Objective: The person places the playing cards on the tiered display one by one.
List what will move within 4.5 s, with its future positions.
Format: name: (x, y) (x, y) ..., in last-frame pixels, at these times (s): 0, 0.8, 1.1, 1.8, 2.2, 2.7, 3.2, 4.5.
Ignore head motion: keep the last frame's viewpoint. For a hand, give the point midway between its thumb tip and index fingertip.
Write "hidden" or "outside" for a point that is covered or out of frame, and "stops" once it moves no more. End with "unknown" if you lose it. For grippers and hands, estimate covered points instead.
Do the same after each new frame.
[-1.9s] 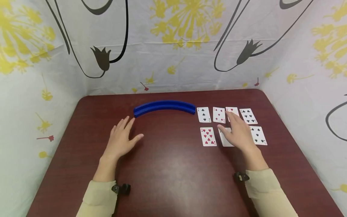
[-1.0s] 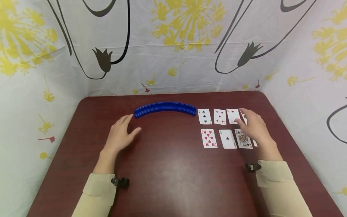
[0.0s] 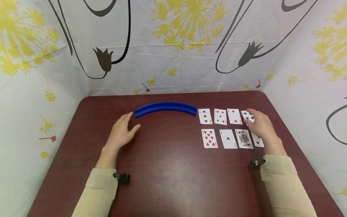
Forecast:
six of clubs playing card: (249, 118) (249, 118) (249, 118) (249, 118) (249, 118) (249, 117) (254, 118) (249, 108)
left hand: (138, 119) (139, 116) (139, 115) (139, 114) stops
right hand: (250, 115) (252, 115) (253, 115) (254, 114) (253, 114) (253, 115) (260, 113) (257, 103)

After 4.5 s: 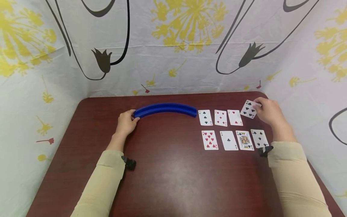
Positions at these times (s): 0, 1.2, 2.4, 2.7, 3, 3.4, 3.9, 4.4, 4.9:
six of clubs playing card: (250, 109) (236, 105) (222, 103) (219, 103) (214, 102) (209, 102) (202, 102) (196, 102) (188, 102)
right hand: (257, 104) (244, 100) (229, 99) (225, 98) (221, 98) (215, 98) (209, 97) (202, 97) (194, 97)

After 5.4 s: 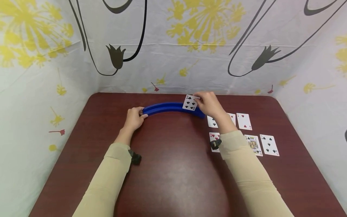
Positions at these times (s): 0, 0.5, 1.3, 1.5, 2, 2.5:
six of clubs playing card: (190, 102) (183, 103) (171, 103) (168, 103) (161, 103) (155, 103)
right hand: (196, 98) (188, 97) (176, 98) (173, 99) (165, 98) (159, 97)

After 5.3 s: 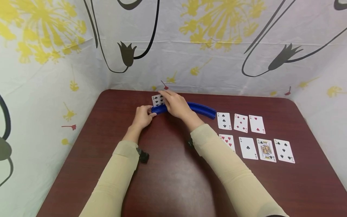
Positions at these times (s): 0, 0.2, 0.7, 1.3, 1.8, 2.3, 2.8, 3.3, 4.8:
right hand: (164, 96) (166, 96) (176, 99) (185, 100) (192, 102) (198, 103) (209, 104) (221, 106) (240, 113)

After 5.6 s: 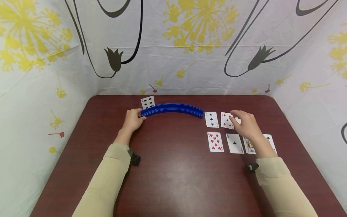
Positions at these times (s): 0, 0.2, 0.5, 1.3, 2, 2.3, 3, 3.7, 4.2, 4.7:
five of spades playing card: (267, 144) (267, 144) (267, 144) (267, 144) (267, 144) (267, 144) (267, 144) (268, 143) (271, 142) (272, 135)
right hand: (234, 115) (236, 116) (239, 119) (250, 123) (261, 128) (264, 131) (267, 141) (270, 140) (276, 136) (279, 130)

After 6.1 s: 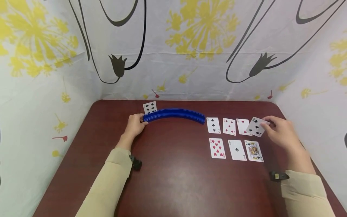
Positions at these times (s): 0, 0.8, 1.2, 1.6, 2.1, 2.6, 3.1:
five of spades playing card: (258, 127) (247, 123) (238, 120) (233, 120) (227, 117) (221, 116) (216, 114)
right hand: (265, 122) (254, 118) (245, 116) (239, 115) (233, 113) (227, 111) (222, 110)

